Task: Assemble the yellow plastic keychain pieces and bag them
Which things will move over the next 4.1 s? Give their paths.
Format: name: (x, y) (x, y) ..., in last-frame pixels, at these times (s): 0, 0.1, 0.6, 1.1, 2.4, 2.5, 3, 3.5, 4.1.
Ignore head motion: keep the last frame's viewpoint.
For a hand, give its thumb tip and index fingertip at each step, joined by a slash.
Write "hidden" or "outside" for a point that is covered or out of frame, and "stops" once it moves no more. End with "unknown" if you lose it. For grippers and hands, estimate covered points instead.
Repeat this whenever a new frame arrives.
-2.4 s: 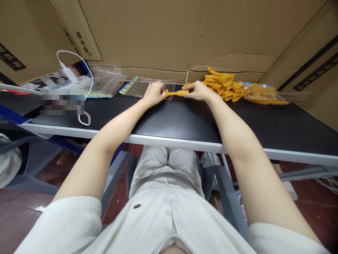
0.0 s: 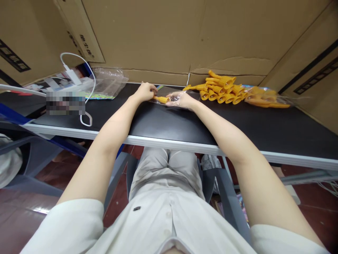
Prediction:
clear plastic bag with colorful header: (166, 97) (165, 96) (161, 93) (160, 92) (168, 96) stops
yellow plastic keychain piece: (160, 99) (158, 99) (151, 96) (149, 96) (159, 99) stops
yellow plastic keychain piece: (197, 87) (197, 87) (196, 87) (195, 81) (168, 92) stops
left hand: (151, 97)/(157, 93) (149, 95)/(154, 92) (145, 94)/(144, 92) (142, 96)/(142, 92) (156, 97)/(155, 92) (156, 97)/(156, 92) (149, 96)/(156, 93) stops
right hand: (163, 106)/(165, 101) (166, 103)/(168, 100) (199, 88)/(199, 86) (195, 82)/(199, 82) unknown

